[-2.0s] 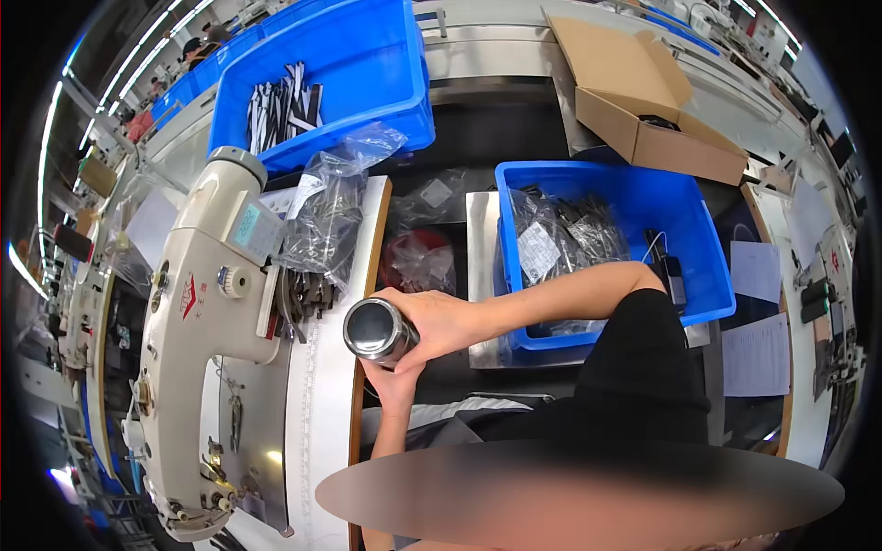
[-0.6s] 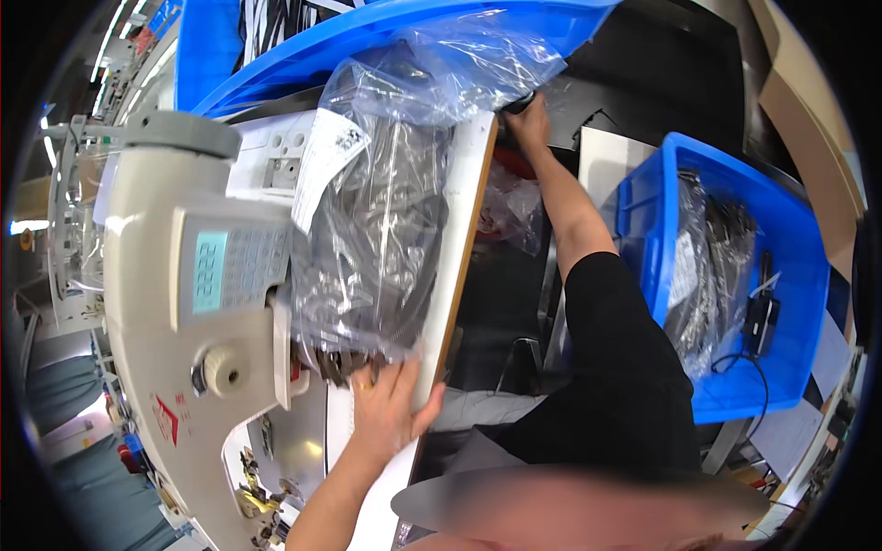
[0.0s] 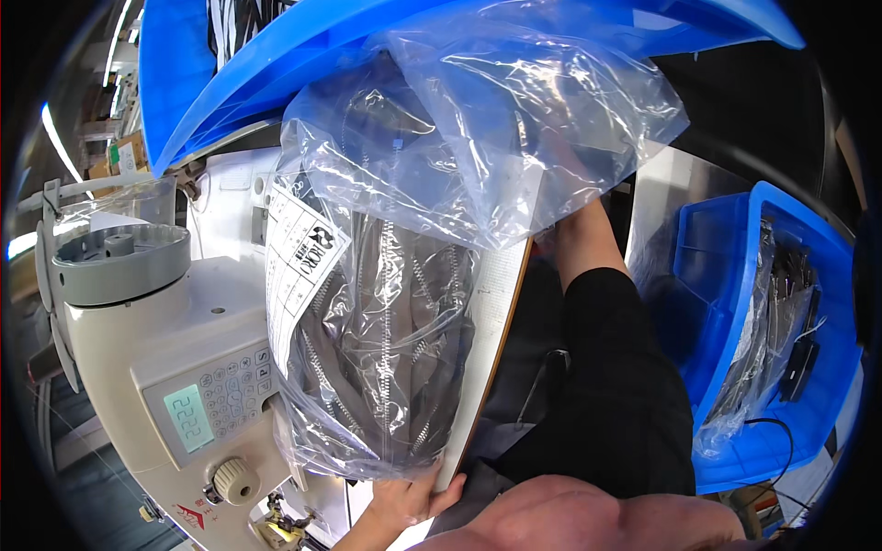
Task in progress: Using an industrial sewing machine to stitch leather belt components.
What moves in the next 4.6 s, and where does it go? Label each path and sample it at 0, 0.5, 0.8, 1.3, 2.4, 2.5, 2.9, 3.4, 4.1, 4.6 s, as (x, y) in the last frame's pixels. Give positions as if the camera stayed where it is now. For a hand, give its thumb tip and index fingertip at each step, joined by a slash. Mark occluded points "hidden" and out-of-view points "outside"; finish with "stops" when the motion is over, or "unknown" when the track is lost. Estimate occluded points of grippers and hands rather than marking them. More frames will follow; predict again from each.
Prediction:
bunch of tan strips: hidden hidden hidden outside outside outside (282, 535) outside outside outside
single tan strip: hidden hidden hidden hidden hidden hidden hidden outside (365, 529) outside
left hand: (459, 471)/(438, 446) (467, 460)/(444, 430) (484, 442)/(450, 414) outside (303, 521)/(302, 522) (295, 511)/(297, 513) (283, 496)/(283, 498) outside (328, 544)/(332, 545) outside
right hand: (506, 90)/(533, 74) (477, 132)/(493, 102) (505, 213)/(488, 180) (483, 527)/(465, 512) outside/(343, 550) outside/(346, 550) outside/(345, 548) outside/(345, 548) (346, 550)/(338, 547) outside

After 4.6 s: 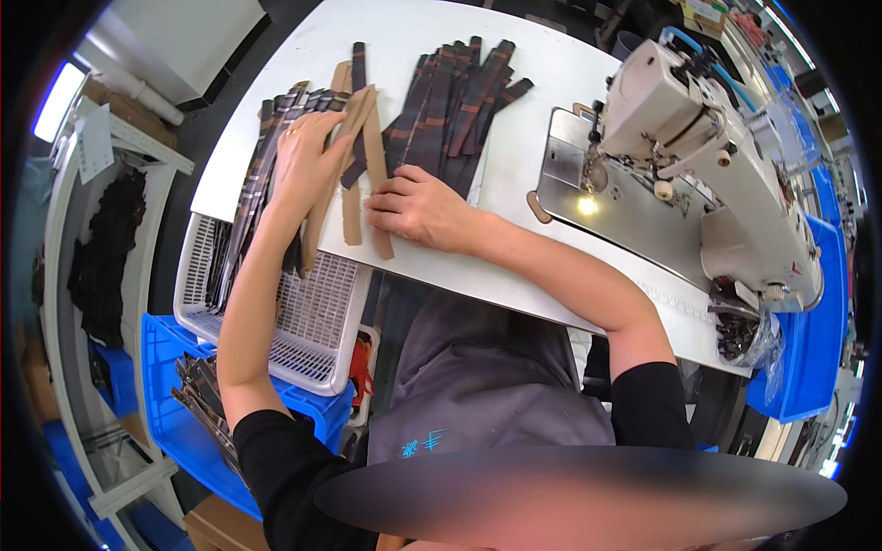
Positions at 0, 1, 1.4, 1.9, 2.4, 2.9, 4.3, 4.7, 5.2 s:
bunch of tan strips: (328, 186) (356, 156) stops
single tan strip: (376, 172) (521, 268) (572, 228) (565, 245) (565, 245) (554, 260) stops
dark brown zipper: hidden hidden hidden (670, 313) (629, 321) (601, 273) (591, 248) (575, 249) (573, 249)
left hand: (345, 139)/(340, 113) (538, 236)/(556, 188) (603, 276)/(620, 247) (659, 321)/(673, 304) (598, 343)/(589, 354) (560, 231)/(568, 191) (560, 195)/(571, 183) stops
right hand: (395, 224)/(374, 216) (656, 309)/(658, 294) (713, 317)/(719, 303) (674, 319)/(678, 318) (627, 307)/(641, 302) (590, 299)/(589, 259) (609, 218)/(609, 201) (589, 225)/(588, 207) (588, 222)/(586, 205)

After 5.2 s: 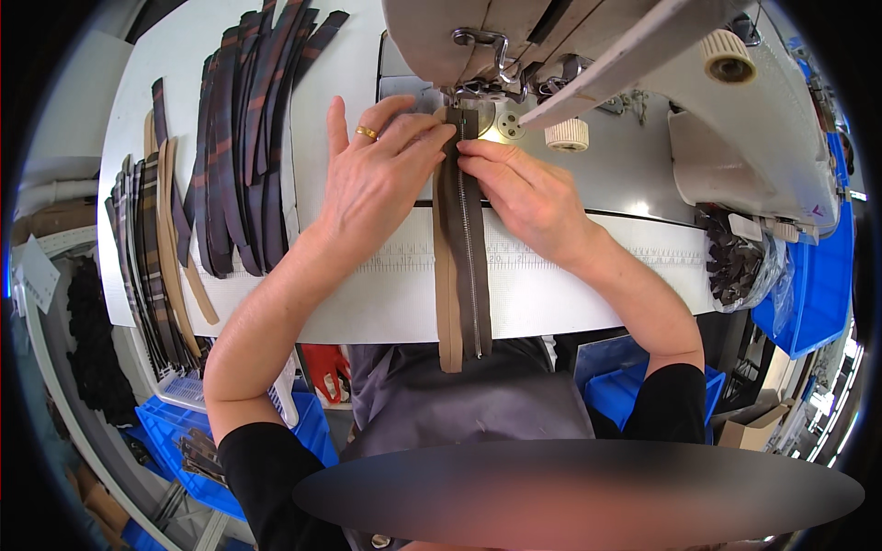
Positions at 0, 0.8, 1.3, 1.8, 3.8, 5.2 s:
brown and white plaid strip: hidden hidden hidden (148, 244) (442, 250) (442, 253)
left hand: (430, 156)/(444, 127) (432, 158)/(446, 132) (181, 240)/(158, 224) (130, 208)/(123, 205) (421, 163)/(453, 131) (417, 163)/(452, 128)
right hand: (485, 182)/(469, 163) (475, 184)/(462, 141) (484, 173)/(469, 138) (484, 174)/(471, 138) (467, 192)/(473, 138) (475, 181)/(470, 136)

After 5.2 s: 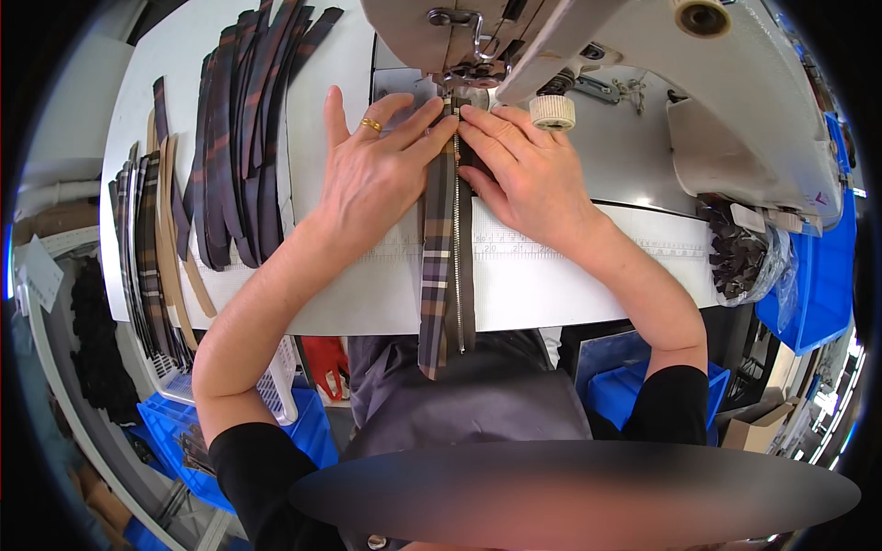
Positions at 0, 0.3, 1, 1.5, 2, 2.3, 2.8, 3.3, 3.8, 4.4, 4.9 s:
single tan strip: hidden hidden hidden hidden hidden hidden (459, 302) (460, 297) (456, 291) (444, 241) (444, 256)
brown and white plaid strip: (437, 245) (439, 244) (444, 238) (441, 240) (440, 238) (439, 236) (445, 238) (445, 237) (443, 233) (428, 219) (423, 236)
left hand: (411, 156)/(445, 120) (410, 149)/(452, 116) (423, 151)/(452, 118) (417, 153)/(450, 121) (412, 152)/(453, 120) (408, 153)/(454, 125) (424, 164)/(450, 127) (424, 163)/(451, 127) (417, 152)/(454, 117) (435, 291)/(441, 269) (426, 311)/(442, 293)
right hand: (470, 173)/(463, 128) (474, 166)/(467, 125) (466, 87)/(480, 54) (475, 165)/(473, 116) (473, 157)/(469, 114) (477, 154)/(471, 112) (509, 136)/(464, 94) (498, 130)/(471, 92) (491, 137)/(472, 105) (514, 318)/(501, 283) (486, 342)/(471, 325)

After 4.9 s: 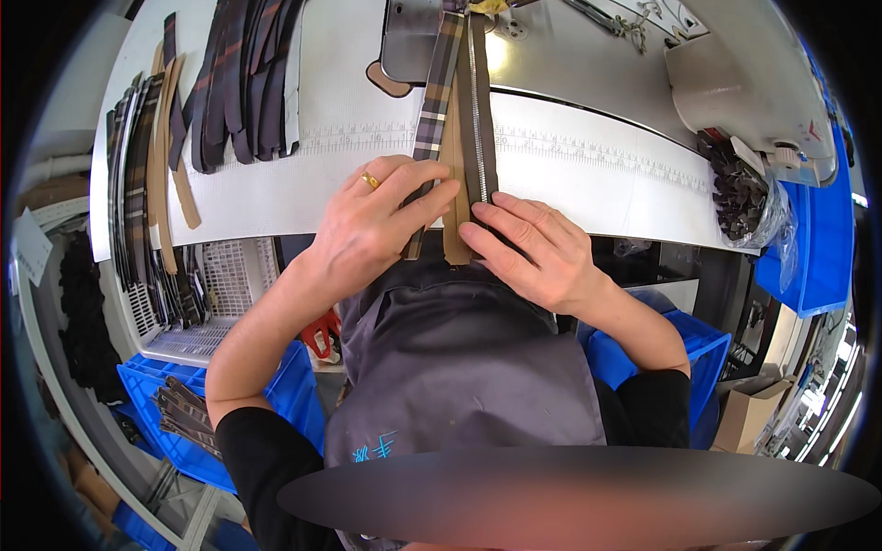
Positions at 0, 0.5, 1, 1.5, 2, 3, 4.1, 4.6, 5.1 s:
single tan strip: (453, 145) (450, 143) (455, 256) hidden hidden hidden hidden hidden hidden
dark brown zipper: (478, 127) (471, 133) (474, 131) (475, 130) (473, 121) (475, 81) (471, 38) (469, 34) (455, 44)
brown and white plaid strip: (431, 127) (431, 126) (452, 130) (453, 129) (452, 127) (453, 96) (450, 36) (450, 15) (447, 41)
left hand: (431, 212)/(449, 184) (427, 211)/(449, 185) (424, 226)/(447, 197) (423, 219)/(450, 198) (442, 95)/(448, 61) (442, 86)/(442, 57) (439, 80)/(447, 50) (444, 64)/(456, 32) (432, 66)/(440, 30)
right hand: (494, 249)/(480, 224) (482, 254)/(468, 232) (471, 255)/(465, 236) (476, 266)/(478, 240) (487, 242)/(467, 214) (479, 230)/(469, 191) (481, 99)/(467, 66) (479, 67)/(470, 35) (475, 67)/(471, 39)

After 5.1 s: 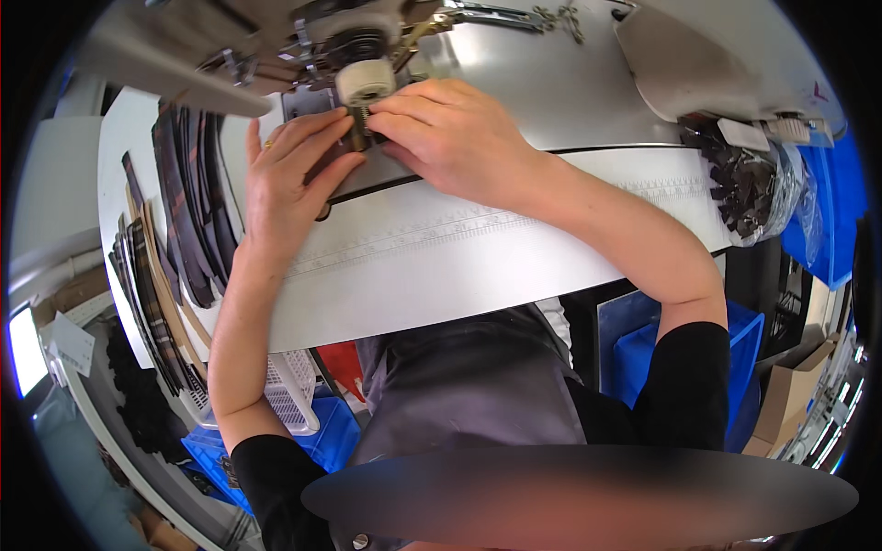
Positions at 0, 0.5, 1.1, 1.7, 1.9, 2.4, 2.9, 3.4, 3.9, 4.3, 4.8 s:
dark brown zipper: (369, 124) (368, 121) (377, 117) (379, 116) (378, 114) (376, 108) (377, 107) (377, 102) (370, 96) stops
brown and white plaid strip: (356, 131) (357, 128) (366, 129) (365, 115) (364, 113) (359, 113) (348, 100) (348, 91) stops
metal swing guide with yellow tape: (374, 82) (374, 82) (374, 82) (374, 82) (374, 82) (374, 82) (374, 82) (374, 82) (416, 65) hidden hidden
left hand: (352, 161)/(346, 120) (347, 151)/(345, 124) (347, 137)/(357, 114) (352, 148)/(365, 123) (351, 142)/(361, 114) (353, 143)/(356, 128) (349, 147)/(353, 129) (350, 137)/(355, 118) (344, 138)/(350, 116) (348, 142)/(356, 112) (347, 142)/(352, 123)
right hand: (394, 146)/(375, 123) (393, 148)/(377, 124) (410, 135)/(386, 110) (409, 135)/(385, 108) (410, 127)/(386, 100) (421, 138)/(393, 119) (423, 142)/(386, 126) (419, 129)/(384, 114) (411, 97)/(394, 78) (413, 129)/(380, 114) (411, 131)/(380, 114)

